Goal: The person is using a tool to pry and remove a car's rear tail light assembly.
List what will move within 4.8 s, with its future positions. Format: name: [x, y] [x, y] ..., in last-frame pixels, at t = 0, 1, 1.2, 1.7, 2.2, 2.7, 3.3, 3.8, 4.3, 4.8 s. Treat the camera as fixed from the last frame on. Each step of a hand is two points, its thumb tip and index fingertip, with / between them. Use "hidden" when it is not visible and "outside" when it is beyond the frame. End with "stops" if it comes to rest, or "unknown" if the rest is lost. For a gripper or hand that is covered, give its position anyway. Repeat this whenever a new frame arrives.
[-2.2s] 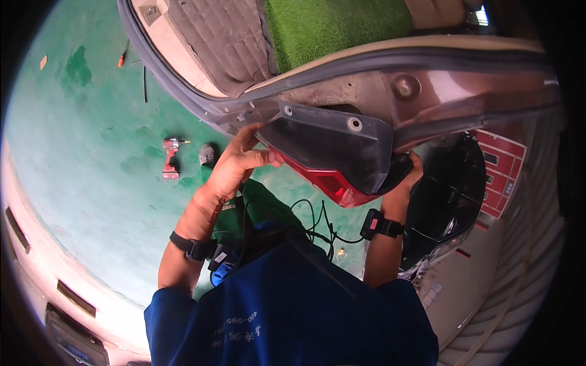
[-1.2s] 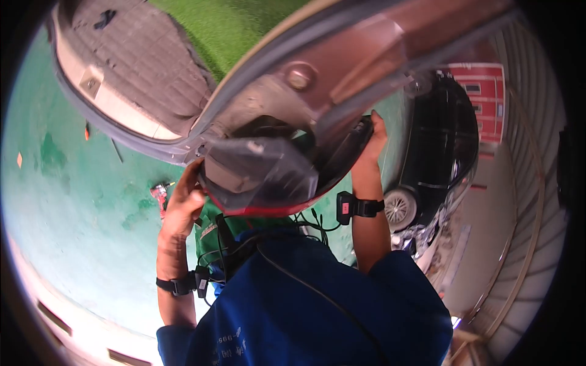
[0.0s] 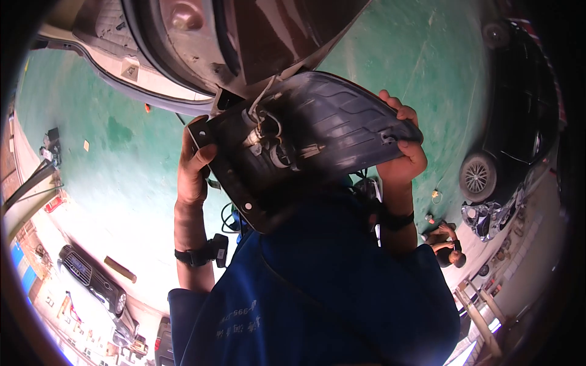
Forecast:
red tail light assembly: [293, 142] [257, 144] [258, 142] [256, 142] [253, 142] [253, 141] [252, 142] [249, 142] [246, 133] [243, 131]
left hand: [212, 147]/[208, 118] [220, 159]/[203, 122] [221, 162]/[202, 124] [218, 162]/[198, 128] [218, 160]/[198, 127] [214, 161]/[195, 129] [221, 157]/[196, 129] stops
right hand: [407, 147]/[401, 112] [271, 141]/[260, 129] [273, 143]/[262, 132] [268, 141]/[260, 132] [263, 140]/[251, 131] [269, 136]/[255, 127] [265, 140]/[255, 132] [266, 140]/[257, 132] [265, 135]/[260, 131] [263, 138]/[263, 131]

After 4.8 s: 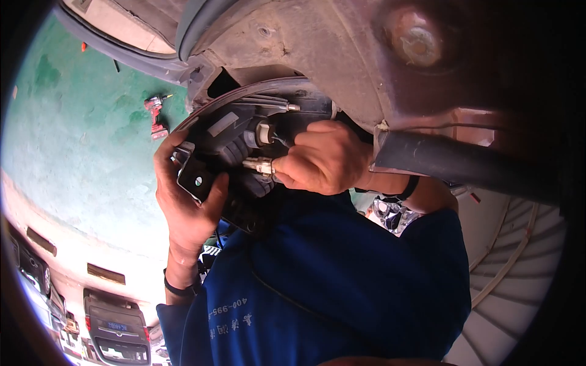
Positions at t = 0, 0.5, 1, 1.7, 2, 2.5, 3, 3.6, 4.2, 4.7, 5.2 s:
red tail light assembly: [258, 151] [259, 155] [262, 155] [263, 157] [264, 162] [291, 185] [298, 183] [283, 151] [266, 150] stops
forked metal pry tool: hidden hidden hidden hidden hidden [171, 274] [320, 226] [336, 170] [318, 165] [327, 168] [345, 158]
left hand: [219, 178]/[183, 134] [220, 176]/[185, 135] [220, 172]/[189, 129] [220, 173]/[187, 131] [220, 175]/[186, 132] [259, 270]/[228, 260] [365, 282]/[366, 277] [237, 171]/[186, 117] [217, 193]/[189, 147] [223, 197]/[196, 155] [219, 194]/[196, 151]
right hand: [282, 167]/[292, 165] [287, 168]/[278, 160] [286, 167]/[284, 162] [279, 174]/[290, 166] [281, 172]/[288, 164] [310, 181]/[316, 170] [304, 233]/[311, 226] [360, 194]/[355, 170] [344, 183]/[326, 154] [342, 176]/[325, 149] [335, 166]/[322, 151]

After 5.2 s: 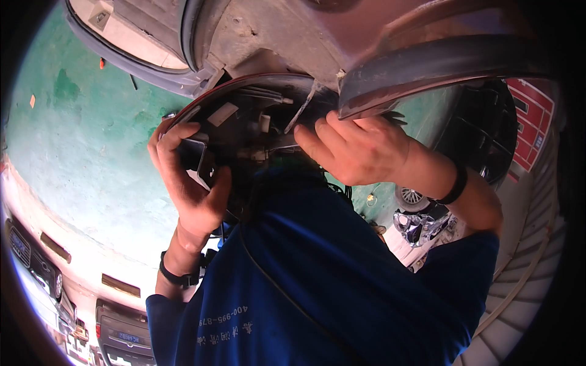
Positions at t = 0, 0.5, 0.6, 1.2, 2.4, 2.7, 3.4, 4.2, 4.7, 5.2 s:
red tail light assembly: [261, 135] [260, 139] [261, 139] [264, 140] [256, 143] [259, 142] [276, 142] [270, 134] [271, 132] [284, 132]
forked metal pry tool: [334, 134] [327, 137] [329, 138] [337, 150] [350, 138] [353, 135] [343, 160] [349, 160] [355, 158] [329, 161]
right hand: [326, 144]/[310, 127] [321, 145]/[320, 139] [321, 150]/[321, 141] [323, 164]/[316, 149] [302, 158]/[303, 153] [309, 155]/[303, 141] [276, 169]/[280, 146] [281, 157]/[278, 148] [280, 158]/[284, 151] [317, 166]/[313, 153]

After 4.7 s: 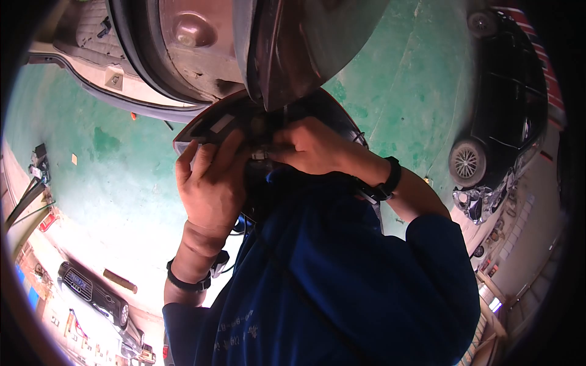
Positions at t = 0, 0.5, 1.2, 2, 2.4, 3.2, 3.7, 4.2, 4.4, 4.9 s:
red tail light assembly: [266, 137] [270, 134] [264, 141] [251, 140] [243, 137] [241, 139] [242, 138] [242, 139] [246, 139] [262, 138]
forked metal pry tool: [348, 140] [308, 149] [331, 137] [330, 136] [307, 140] [339, 134] [312, 137] [320, 140] hidden hidden
left hand: [238, 159]/[245, 152] [258, 176]/[249, 144] [222, 154]/[197, 120] [225, 156]/[199, 122] [213, 160]/[189, 128] [223, 162]/[200, 129] [218, 162]/[196, 128] [214, 160]/[193, 128] [220, 160]/[199, 127] [226, 155]/[208, 122]
right hand: [272, 157]/[279, 151] [293, 156]/[293, 146] [302, 147]/[301, 130] [294, 149]/[305, 147] [280, 151]/[293, 159] [289, 157]/[293, 154] [286, 156]/[282, 134] [268, 164]/[273, 151] [275, 161]/[280, 153] [287, 163]/[290, 155]

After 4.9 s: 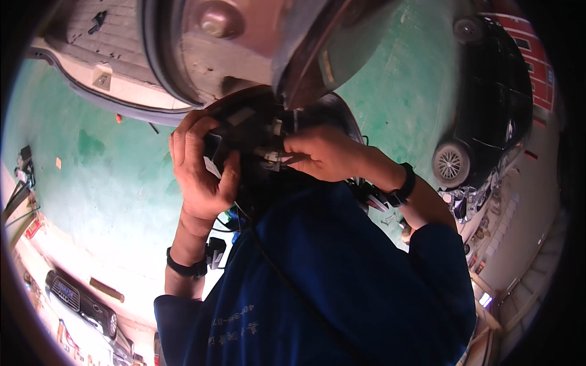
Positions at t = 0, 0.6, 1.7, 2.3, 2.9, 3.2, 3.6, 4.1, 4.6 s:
red tail light assembly: [270, 139] [275, 137] [291, 145] [329, 236] [360, 287] [379, 287] [371, 297] [357, 301] [372, 305]
forked metal pry tool: hidden hidden [359, 139] [383, 231] [383, 300] [384, 307] [388, 314] [377, 320] hidden
left hand: [232, 157]/[215, 122] [229, 150]/[220, 119] [229, 169]/[193, 103] [272, 223]/[292, 190] [353, 265]/[351, 247] [383, 262]/[377, 248] [360, 276]/[360, 260] [342, 275]/[343, 260] [382, 281]/[375, 278]
right hand: [290, 165]/[293, 157] [298, 161]/[297, 153] [347, 144]/[354, 133] [374, 248]/[369, 223] [376, 304]/[387, 296] [383, 306]/[392, 298] [385, 315]/[395, 304] [375, 324]/[385, 312] [386, 322]/[391, 312]

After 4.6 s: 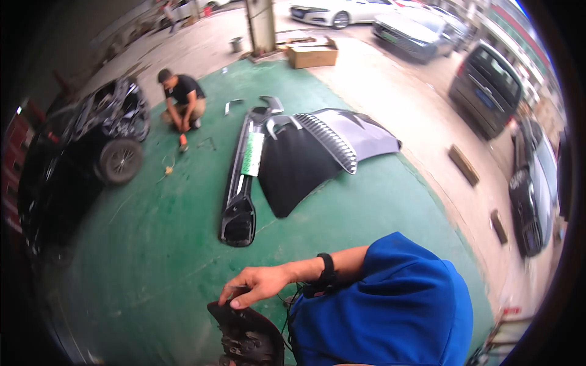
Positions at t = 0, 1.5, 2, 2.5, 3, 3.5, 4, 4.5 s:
red tail light assembly: [249, 337] [221, 319] [227, 328] [233, 326] [243, 317] [266, 318] [348, 353] [434, 333]
left hand: [226, 332]/[233, 317] [213, 335]/[221, 323] [219, 344]/[225, 332] [224, 342]/[230, 330] [229, 334]/[235, 323] [246, 333]/[250, 321] [340, 365]/[332, 356] [439, 331]/[429, 333]
right hand: [235, 306]/[223, 304] [215, 274]/[204, 277] [224, 295]/[195, 288] [228, 292]/[205, 287] [231, 280]/[204, 274] [243, 288]/[221, 293] [297, 360]/[293, 355] outside/[396, 365]

